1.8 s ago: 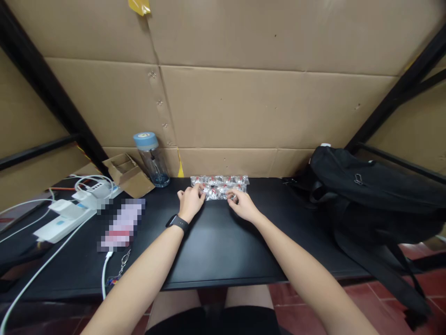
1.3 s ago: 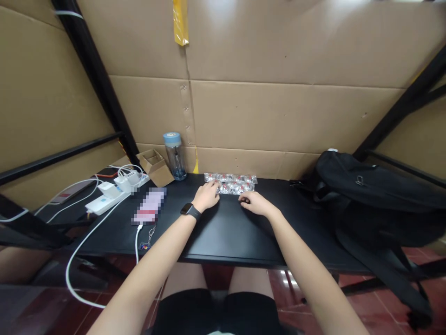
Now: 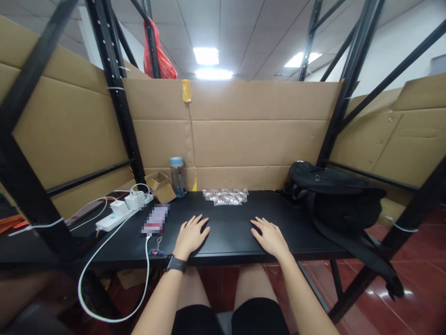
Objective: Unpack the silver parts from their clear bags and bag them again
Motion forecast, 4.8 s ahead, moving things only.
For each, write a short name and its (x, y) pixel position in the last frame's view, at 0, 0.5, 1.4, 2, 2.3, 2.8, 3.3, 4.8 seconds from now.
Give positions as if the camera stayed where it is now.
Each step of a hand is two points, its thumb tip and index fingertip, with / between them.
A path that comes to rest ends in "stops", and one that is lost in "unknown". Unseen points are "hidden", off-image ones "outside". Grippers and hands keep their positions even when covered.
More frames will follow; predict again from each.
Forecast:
clear plastic bag: (220, 202) (220, 202) (224, 204) (227, 208) (228, 197) (226, 193) (209, 189) (196, 191)
left hand: (209, 228)/(209, 220) (219, 222)/(223, 212) (222, 210)/(224, 205) (225, 196)/(225, 192) (224, 196)/(223, 196) (221, 194)/(216, 189) (207, 194)/(210, 195) (229, 204)/(228, 206)
right hand: (254, 230)/(252, 222) (255, 230)/(252, 222) (230, 197)/(226, 198) (230, 196)/(230, 199) (232, 192)/(232, 194) (231, 195)/(235, 188) (236, 198)/(235, 194) (238, 193)/(236, 194)

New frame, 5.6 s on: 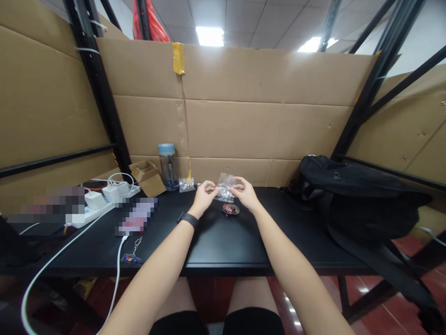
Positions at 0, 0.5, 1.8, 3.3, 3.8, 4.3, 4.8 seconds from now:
clear plastic bag: (226, 186) (227, 188) (189, 185) (189, 185) (189, 185) (189, 185) hidden
clear plastic bag: hidden hidden (235, 190) (224, 193) (224, 190) (228, 187) (203, 171)
round silver and red part: hidden hidden hidden (223, 199) (216, 213) stops
left hand: (220, 190)/(215, 188) (223, 198)/(228, 196) (206, 194)/(207, 194) (222, 189)/(222, 189) (220, 189)/(220, 186) (224, 199)/(224, 184) (201, 179)/(205, 178)
right hand: (230, 190)/(233, 179) (230, 189)/(233, 179) (239, 193)/(237, 188) (229, 191)/(229, 194) (230, 188)/(228, 190) (231, 190)/(235, 184) (232, 187)/(233, 184)

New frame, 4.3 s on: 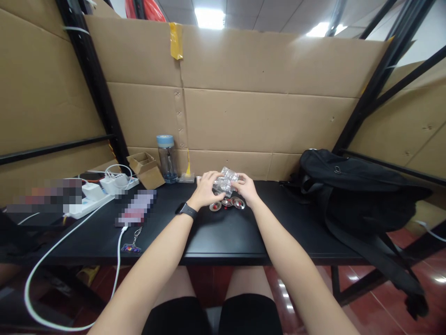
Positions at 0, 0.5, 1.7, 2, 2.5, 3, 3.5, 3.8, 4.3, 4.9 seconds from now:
clear plastic bag: (226, 180) (201, 164) (187, 176) stops
left hand: (223, 192)/(223, 177) (200, 172)/(204, 170) (212, 193)/(217, 193) (213, 192)/(219, 190) (214, 192)/(221, 191) (223, 185)/(223, 188) (225, 189)/(224, 185) (228, 196)/(229, 193) (225, 189)/(226, 185) (223, 183)/(222, 183)
right hand: (229, 183)/(234, 177) (231, 180)/(232, 178) (230, 190)/(226, 184) (228, 190)/(225, 187) (229, 188)/(228, 189) (230, 183)/(229, 184) (232, 182)/(231, 184) (233, 182)/(232, 184) (230, 184)/(228, 186) (230, 180)/(230, 173)

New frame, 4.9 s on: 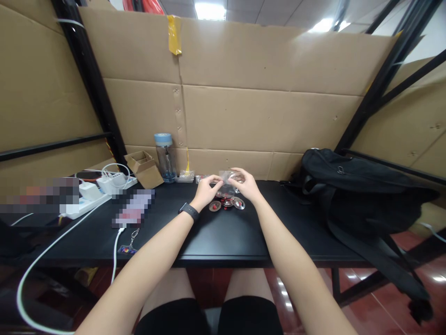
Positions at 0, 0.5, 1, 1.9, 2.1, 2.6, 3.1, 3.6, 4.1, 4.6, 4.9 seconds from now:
clear plastic bag: (227, 181) (227, 177) (189, 167) (189, 174) (188, 174) (187, 175) (187, 175) (187, 175) hidden hidden hidden
clear plastic bag: hidden hidden (236, 186) (239, 186) (237, 183) (229, 184) (231, 181) (230, 175) (191, 168) (186, 174) (186, 173)
round silver and red part: hidden hidden hidden hidden (237, 184) (229, 188) (227, 200) stops
left hand: (223, 183)/(223, 183) (226, 192)/(225, 182) (188, 172)/(193, 172) (193, 180)/(193, 177) (205, 176)/(205, 173) (223, 197)/(225, 185) (223, 190)/(224, 181) (224, 188)/(222, 178) (188, 172)/(192, 174) (195, 180)/(192, 184) (194, 175)/(192, 177)
right hand: (230, 180)/(231, 172) (231, 181)/(236, 171) (236, 181)/(236, 175) (243, 186)/(241, 184) (242, 178)/(239, 179) (234, 178)/(234, 179) (237, 173)/(237, 176) (232, 180)/(235, 172) (234, 178)/(236, 171) (243, 187)/(238, 179) (242, 184)/(239, 181)

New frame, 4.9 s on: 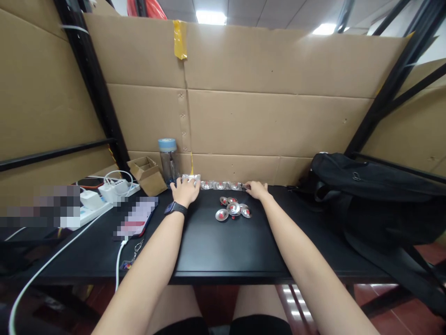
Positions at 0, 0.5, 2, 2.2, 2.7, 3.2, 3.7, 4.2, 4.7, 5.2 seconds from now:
clear plastic bag: (245, 187) (242, 192) (191, 182) (191, 179) (192, 180) (192, 181) (192, 181) (192, 181) (192, 181) hidden
clear plastic bag: (233, 186) (233, 186) (233, 186) (235, 186) (242, 187) (244, 195) (242, 192) (244, 181) (240, 186) (193, 177)
round silver and red part: hidden (243, 193) (247, 226) stops
round silver and red part: hidden hidden hidden hidden (242, 187) (243, 198) (240, 207) stops
left hand: (200, 182)/(197, 183) (232, 193)/(232, 186) (191, 185)/(194, 189) (195, 183)/(196, 186) (201, 181)/(203, 178) (235, 194)/(234, 184) (235, 201)/(235, 185) (232, 197)/(243, 188) (232, 193)/(236, 193) (191, 185)/(195, 183)
right hand: (248, 190)/(245, 187) (245, 186)/(242, 185) (244, 188)/(240, 185) (242, 192)/(236, 184) (245, 186)/(243, 185) (247, 189)/(244, 190) (248, 183)/(246, 183) (253, 177)/(253, 176) (247, 182)/(247, 177) (240, 187)/(239, 185)

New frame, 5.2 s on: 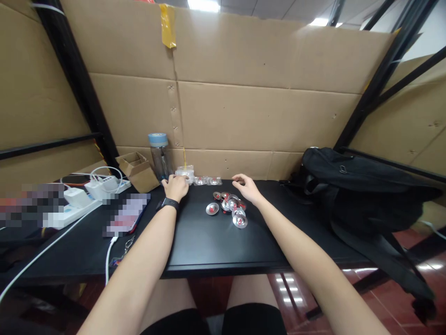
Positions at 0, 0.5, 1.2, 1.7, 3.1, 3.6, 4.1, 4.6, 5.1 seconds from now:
clear plastic bag: (215, 181) (213, 180) (225, 184) (251, 182) (226, 185) (227, 181) (228, 179) (198, 167) (183, 177)
round silver and red part: (215, 181) (213, 180) (225, 185) (251, 184) (223, 201) (217, 201) (212, 202) (206, 202) (206, 202)
left hand: (184, 181)/(188, 179) (189, 184)/(190, 183) (195, 181)/(193, 179) (221, 188)/(223, 187) (221, 184)/(222, 184) (221, 185)/(218, 177) (228, 199)/(227, 184) (197, 175)/(201, 174) (185, 191)/(190, 184)
right hand: (233, 182)/(232, 180) (216, 186)/(212, 180) (228, 188)/(226, 186) (253, 180)/(251, 180) (230, 190)/(232, 177) (233, 185)/(236, 173) (235, 184)/(232, 179) (234, 187)/(231, 178) (232, 191)/(229, 183)

